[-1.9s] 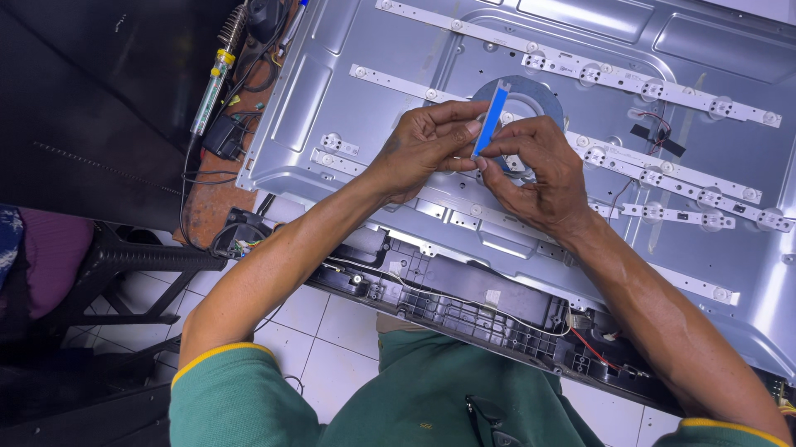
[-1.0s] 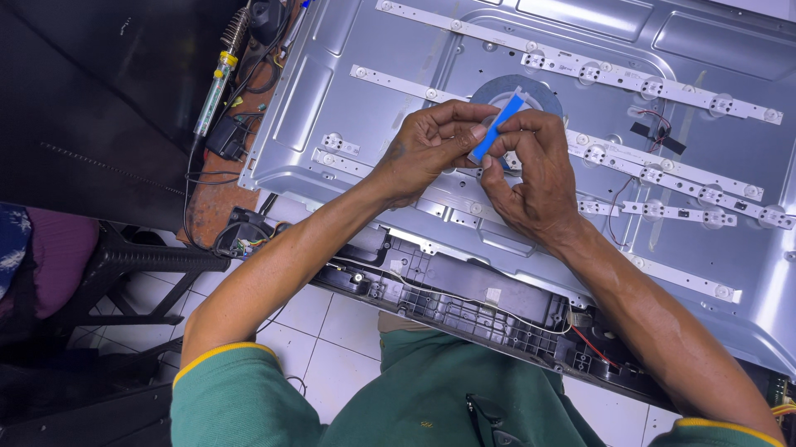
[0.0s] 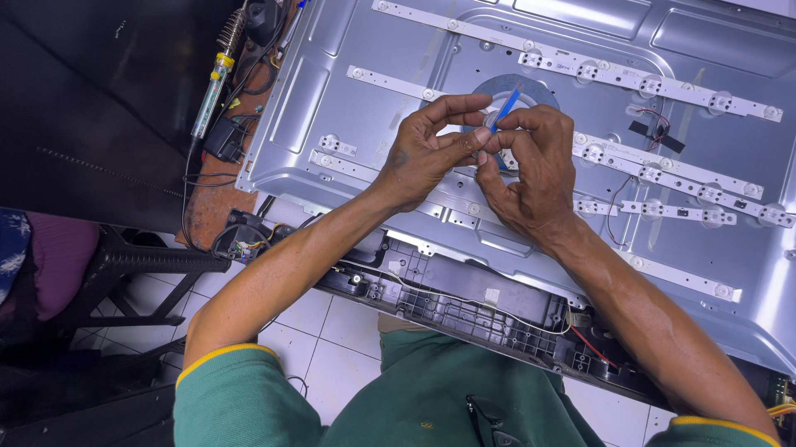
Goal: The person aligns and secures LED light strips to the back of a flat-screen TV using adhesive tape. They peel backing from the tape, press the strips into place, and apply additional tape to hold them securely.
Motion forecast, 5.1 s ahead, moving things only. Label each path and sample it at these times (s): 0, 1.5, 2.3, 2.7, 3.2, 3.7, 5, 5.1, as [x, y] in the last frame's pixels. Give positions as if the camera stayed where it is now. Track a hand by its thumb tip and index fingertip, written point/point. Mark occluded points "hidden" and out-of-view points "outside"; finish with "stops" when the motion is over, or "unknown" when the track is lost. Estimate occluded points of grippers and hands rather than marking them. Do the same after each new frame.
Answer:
short white LED strip piece: [500, 120] [483, 121] [491, 111] [497, 118] [471, 135] [414, 129] [404, 153] [413, 151]
long blue tape backing: [504, 113] [484, 123] [494, 106] [498, 117] [612, 99] hidden [606, 120] [606, 120]
left hand: [486, 134]/[485, 103] [475, 128]/[483, 106] [483, 129]/[479, 100] [488, 129]/[491, 102] [457, 148]/[468, 121] [396, 137]/[418, 110] [365, 147]/[362, 89] [346, 131]/[336, 67]
right hand: [485, 151]/[491, 155] [489, 145]/[493, 149] [482, 147]/[485, 148] [496, 145]/[500, 146] [614, 101]/[607, 100] [551, 114]/[552, 81] [430, 168]/[428, 152] [440, 165]/[437, 153]

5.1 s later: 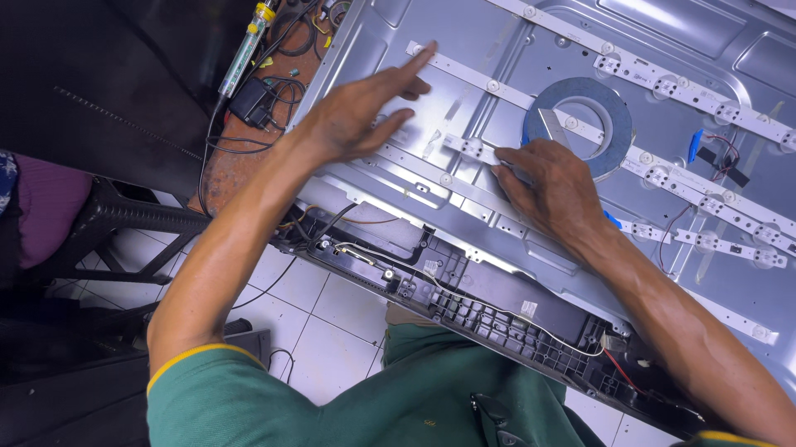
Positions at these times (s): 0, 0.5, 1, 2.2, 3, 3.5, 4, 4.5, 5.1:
short white LED strip piece: [471, 148] [478, 161] [473, 161] [454, 165] stops
left hand: [409, 118]/[425, 47] [344, 102]/[352, 41] [377, 132]/[405, 93] [427, 158]/[432, 154] [430, 158]/[429, 154] [428, 161]/[426, 155] [401, 148]/[424, 107] [383, 160]/[394, 127] [384, 161]/[396, 112]
right hand: [500, 168]/[497, 154] [504, 183]/[504, 168] [501, 179]/[497, 167] [482, 185]/[479, 172] [484, 185]/[480, 170] [482, 187]/[477, 174] [488, 180]/[481, 167] [484, 182]/[479, 171] [482, 182]/[476, 171]

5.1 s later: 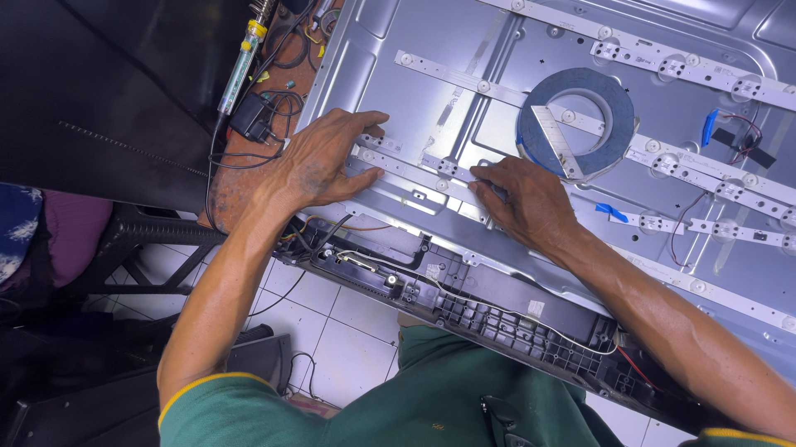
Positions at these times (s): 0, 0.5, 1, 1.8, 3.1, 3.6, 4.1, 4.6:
left hand: [377, 169]/[385, 119] [393, 186]/[407, 163] [404, 196]/[424, 173] [412, 196]/[429, 173] [410, 198]/[429, 173] [419, 183]/[430, 169] [429, 164]/[431, 160] [437, 152]/[442, 144]
right hand: [478, 184]/[473, 172] [477, 184]/[471, 174] [477, 184]/[472, 172] [479, 185]/[472, 172] [472, 183]/[469, 170] [472, 179]/[468, 168] [477, 168]/[475, 168] [487, 149]/[483, 171]

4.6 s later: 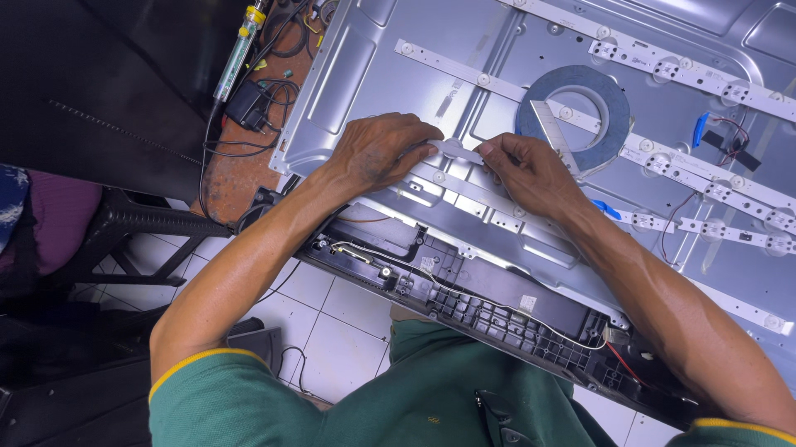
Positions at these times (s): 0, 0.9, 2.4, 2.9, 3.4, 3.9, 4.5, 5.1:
short white LED strip piece: [454, 149] [451, 154] [449, 156] [480, 145] [503, 186] [519, 177] [493, 166] [505, 154]
metal cutter blade: [552, 134] [552, 134] [552, 134] [552, 134] [552, 134] [552, 134] [558, 124] [680, 192]
left hand: [435, 145]/[440, 137] [429, 149]/[432, 142] [430, 152]/[435, 135] [450, 176]/[485, 149] [499, 194]/[517, 177] [530, 184]/[543, 171] [503, 178]/[508, 165] [493, 156]/[519, 148]
right hand: [485, 142]/[480, 166] [477, 162]/[476, 162] [479, 167]/[471, 163] [499, 167]/[485, 168] [548, 205]/[540, 194] [633, 182]/[631, 169] [567, 140]/[564, 113] [677, 209]/[664, 189]

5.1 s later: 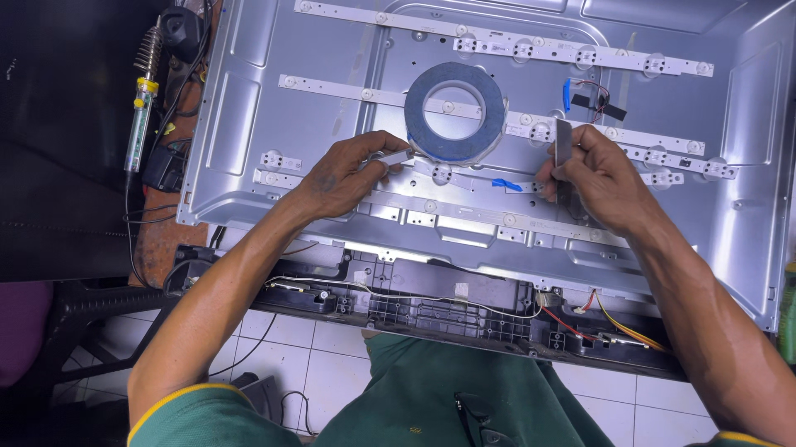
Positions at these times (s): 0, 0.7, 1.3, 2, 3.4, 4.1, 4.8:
short white LED strip piece: [393, 159] [380, 156] [389, 130] [390, 132] [379, 127] hidden hidden
metal cutter blade: [563, 155] [513, 173] [452, 153] [453, 153] [404, 126] [398, 138] hidden
blue tape roll: [455, 112] [455, 112] [454, 113] [455, 113] [442, 111] [437, 110] [430, 109]
left hand: [380, 164]/[405, 151] [394, 173]/[400, 153] [412, 143]/[397, 126] [400, 137]/[397, 128] [373, 139]/[374, 138] [376, 138]/[369, 143] [372, 135]/[363, 136]
right hand: [560, 171]/[547, 156] [506, 182]/[502, 164] [438, 161]/[443, 135] [438, 159]/[447, 134] [407, 132]/[397, 117] [407, 146]/[392, 130] [400, 155]/[387, 139]

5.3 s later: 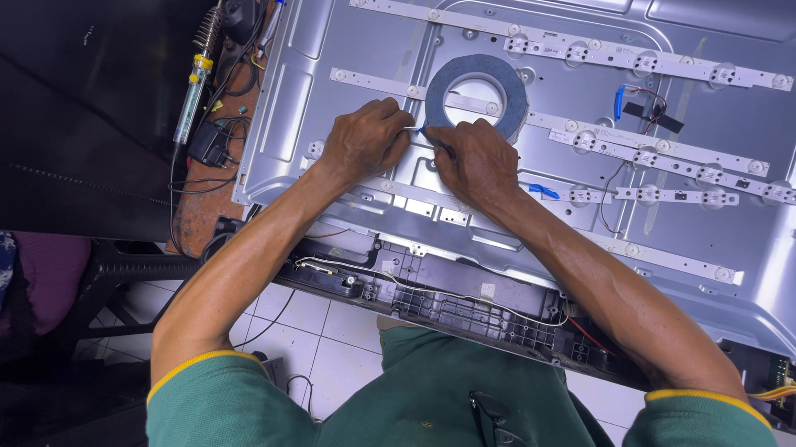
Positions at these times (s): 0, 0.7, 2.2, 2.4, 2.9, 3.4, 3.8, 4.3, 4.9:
short white LED strip piece: [408, 129] [398, 124] [437, 148] [436, 147] [436, 149] [440, 147] [438, 135] [439, 148] [441, 156]
metal cutter blade: hidden [453, 113] [478, 124] [477, 119] [471, 122] [474, 118] [500, 116] [491, 128] [494, 148]
small blue tape piece: hidden hidden [456, 153] [458, 150] [461, 148] [461, 141] [461, 135] [459, 144] [463, 132]
left hand: [407, 128]/[405, 127] [417, 122]/[413, 123] [440, 158]/[470, 147] [444, 157]/[476, 145] [458, 149]/[476, 143] [458, 144]/[468, 151] [456, 136]/[464, 147] [453, 150]/[469, 146] [438, 147]/[469, 127]
right hand: [443, 151]/[430, 134] [446, 113]/[440, 129] [470, 144]/[466, 127] [469, 146]/[473, 116] [471, 149]/[470, 117] [467, 148]/[476, 108] [483, 141]/[483, 120] [472, 136]/[475, 138] [467, 141]/[469, 143]

